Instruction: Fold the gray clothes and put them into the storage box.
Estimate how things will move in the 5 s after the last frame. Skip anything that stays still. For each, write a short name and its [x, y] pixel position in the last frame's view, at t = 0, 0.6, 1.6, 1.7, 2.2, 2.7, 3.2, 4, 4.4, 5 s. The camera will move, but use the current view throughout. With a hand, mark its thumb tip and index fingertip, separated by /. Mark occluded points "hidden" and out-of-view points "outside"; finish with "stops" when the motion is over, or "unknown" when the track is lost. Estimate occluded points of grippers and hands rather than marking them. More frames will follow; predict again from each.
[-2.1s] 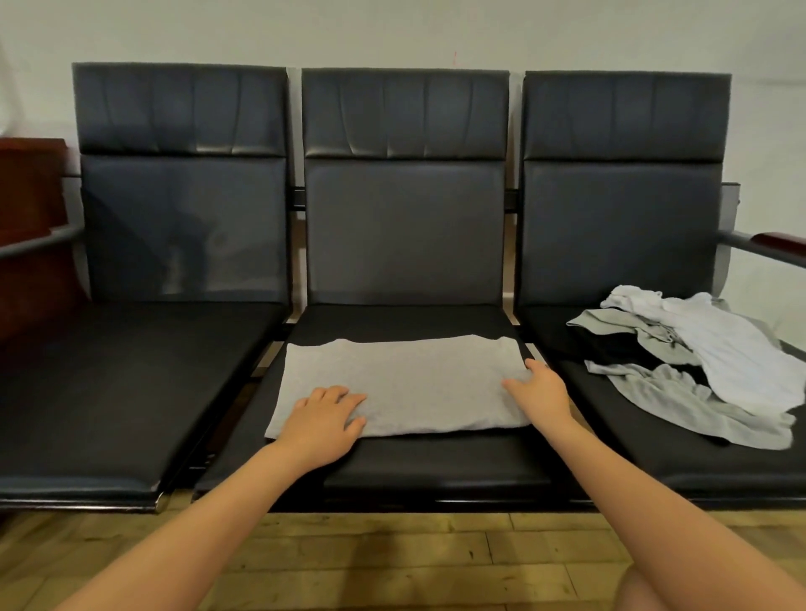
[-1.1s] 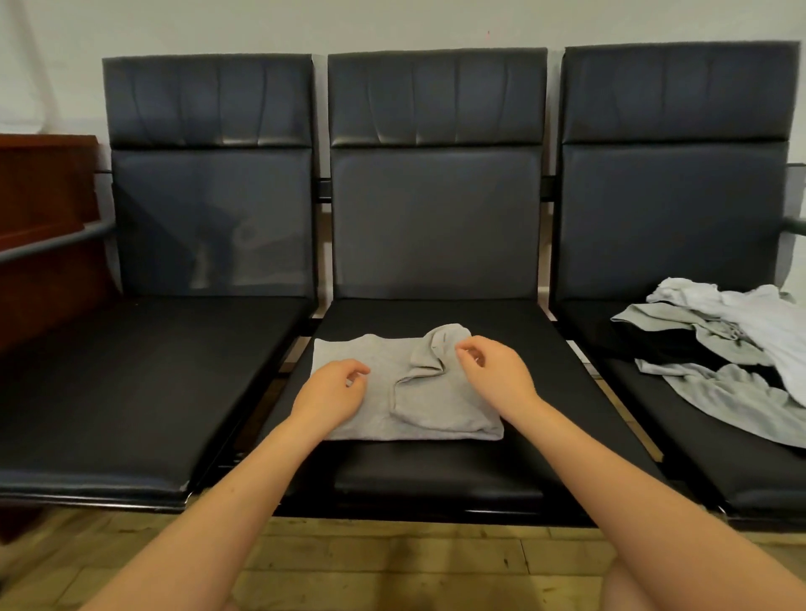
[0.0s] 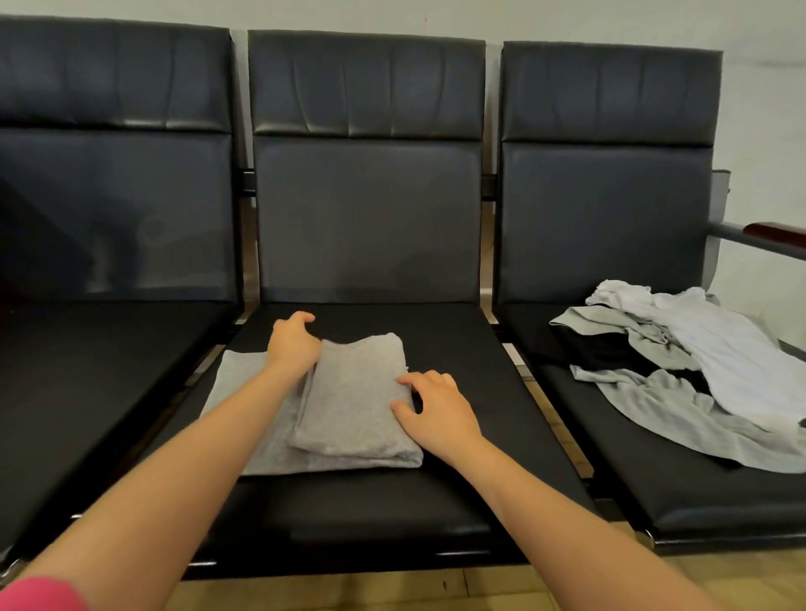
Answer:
light gray garment: [327, 408] [322, 414] [340, 408] [318, 411] [311, 408] [296, 409] [308, 453] [341, 460] [313, 447] outside
left hand: [308, 340]/[310, 317] [322, 407]/[324, 374] [271, 396]/[288, 386] [254, 395]/[269, 389] [290, 399]/[280, 361] [260, 396]/[271, 370] [288, 411]/[296, 379] [283, 438]/[280, 382] [241, 406]/[240, 368] outside
right hand: [393, 393]/[397, 369] [388, 403]/[395, 368] [381, 343]/[367, 305] [338, 341]/[329, 307] [339, 402]/[342, 374] [299, 427]/[331, 380] [344, 452]/[320, 436] [402, 432]/[413, 415] [381, 384]/[376, 366] outside

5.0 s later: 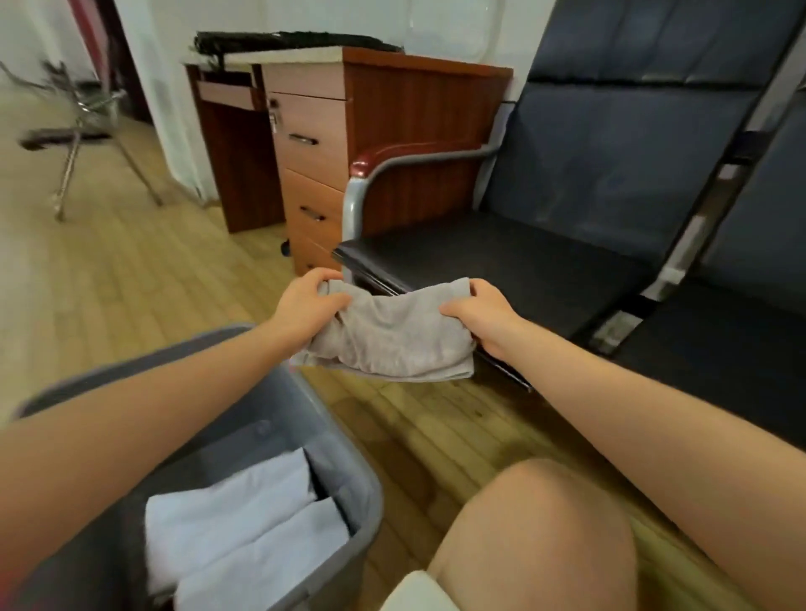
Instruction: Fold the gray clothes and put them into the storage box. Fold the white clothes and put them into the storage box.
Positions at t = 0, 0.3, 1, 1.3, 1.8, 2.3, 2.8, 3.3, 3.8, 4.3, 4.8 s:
light gray garment: [390, 331] [251, 390] [226, 424] hidden hidden hidden hidden hidden hidden hidden hidden
left hand: [346, 292]/[343, 274] [216, 373]/[212, 360] [239, 363]/[237, 354] [440, 291]/[452, 286] outside outside outside outside outside [748, 339]/[754, 324] [767, 324]/[770, 316]
right hand: [441, 305]/[451, 289] [290, 355]/[287, 340] [284, 352]/[278, 348] [513, 294]/[502, 292] outside unknown

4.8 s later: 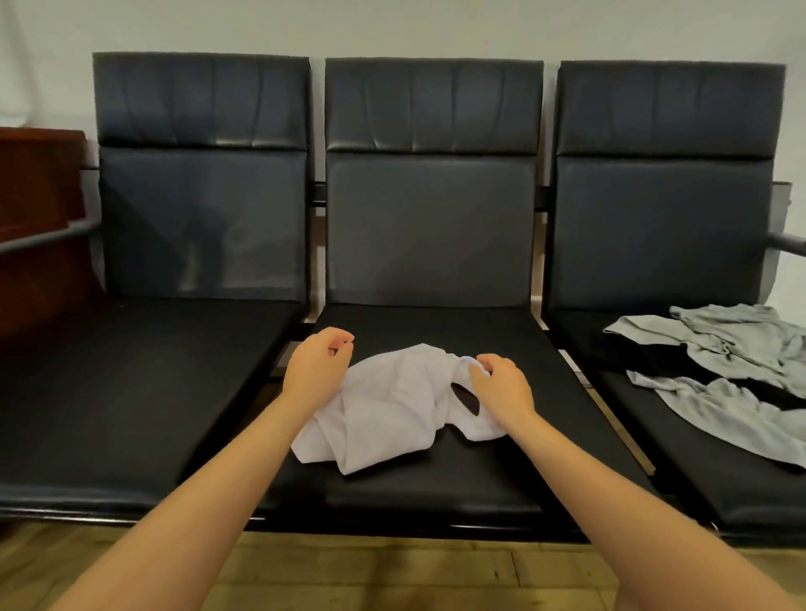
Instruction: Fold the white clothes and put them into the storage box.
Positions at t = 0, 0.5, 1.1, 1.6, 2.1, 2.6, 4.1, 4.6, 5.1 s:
white tank top: [388, 406] [381, 391] [393, 420] [380, 431] [378, 418] [393, 428] [377, 429] [379, 407] outside
left hand: [346, 340]/[349, 331] [337, 329]/[346, 324] [390, 446]/[394, 450] [379, 380]/[373, 372] [360, 332]/[374, 324] [379, 379]/[383, 371] [354, 402]/[360, 403] [331, 307]/[338, 304] outside
right hand: [478, 366]/[478, 357] [463, 329]/[456, 333] [483, 407]/[487, 425] [446, 380]/[452, 379] [493, 337]/[485, 332] [483, 388]/[492, 415] [449, 420]/[436, 407] [483, 327]/[471, 320] outside

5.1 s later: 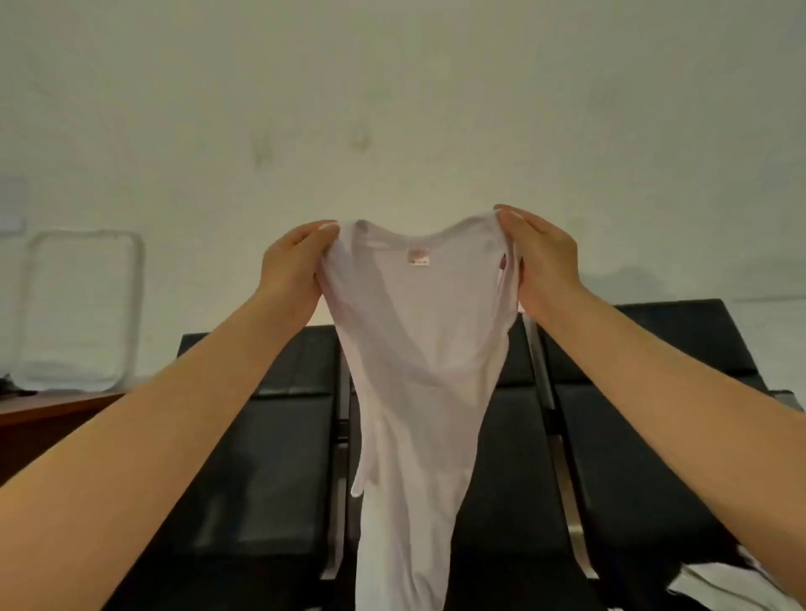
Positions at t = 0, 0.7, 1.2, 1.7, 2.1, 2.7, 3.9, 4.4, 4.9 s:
white tank top: [416, 397] [454, 570] outside outside outside outside outside outside outside
left hand: [334, 230]/[340, 226] [372, 393]/[378, 393] [389, 471]/[385, 468] outside/[359, 597] outside/[366, 603] outside/[334, 600] outside outside outside
right hand: [498, 217]/[497, 208] [506, 408]/[498, 411] [486, 472]/[490, 477] [499, 600]/outside outside outside/[558, 604] outside [594, 608]/[578, 586] outside

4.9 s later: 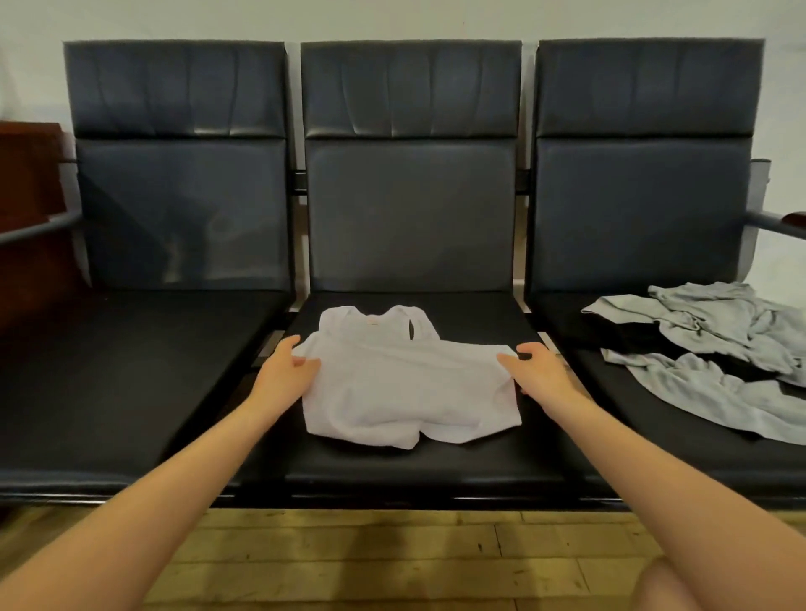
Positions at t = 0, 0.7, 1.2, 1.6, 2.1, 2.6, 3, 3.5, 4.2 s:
white tank top: [405, 382] [400, 382] [394, 385] [402, 381] [399, 473] [377, 455] [403, 444] [396, 443] [398, 431]
left hand: [318, 358]/[298, 335] [337, 377]/[335, 361] [323, 370]/[330, 364] [240, 305]/[242, 284] [264, 461]/[272, 411] [278, 411]/[292, 385] [300, 388]/[301, 371] [309, 367]/[299, 346] [307, 342]/[310, 326]
right hand: [500, 355]/[517, 348] [504, 384]/[487, 375] [499, 381]/[484, 368] [563, 320]/[560, 289] [529, 420]/[513, 417] [456, 358]/[459, 359] [463, 349]/[464, 347] [469, 369]/[472, 366] [483, 330]/[481, 324]

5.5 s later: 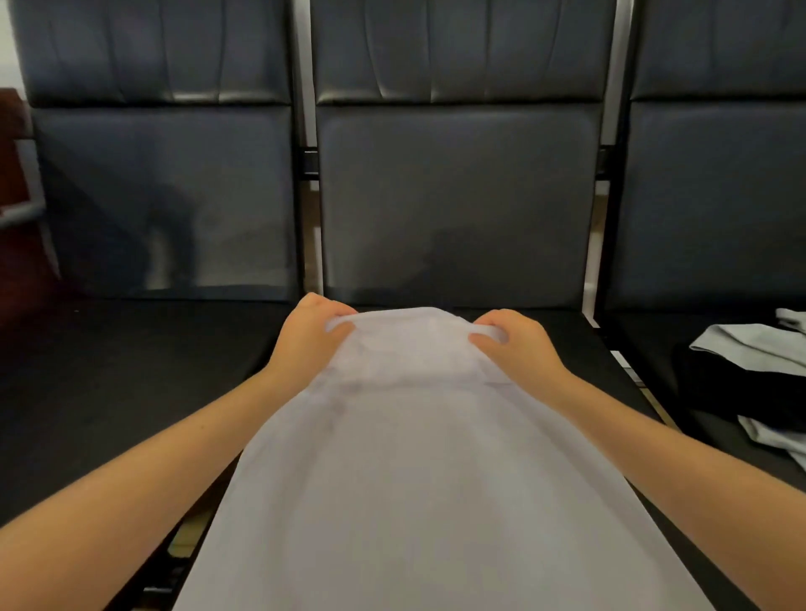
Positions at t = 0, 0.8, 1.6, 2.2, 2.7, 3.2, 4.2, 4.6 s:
white tank top: [428, 472] [415, 455] [423, 439] [430, 535] [438, 524] [428, 474] [427, 449] [431, 447]
left hand: [349, 318]/[358, 320] [369, 354]/[366, 328] [359, 235]/[363, 204] [361, 481]/[369, 472] [339, 369]/[344, 362] [359, 342]/[364, 345] [311, 326]/[312, 317] [300, 323]/[300, 312]
right hand: [474, 334]/[471, 333] [443, 358]/[446, 356] [491, 281]/[497, 282] [446, 471]/[442, 457] [504, 385]/[501, 402] [481, 355]/[486, 359] [525, 313]/[518, 310] [539, 315]/[537, 302]

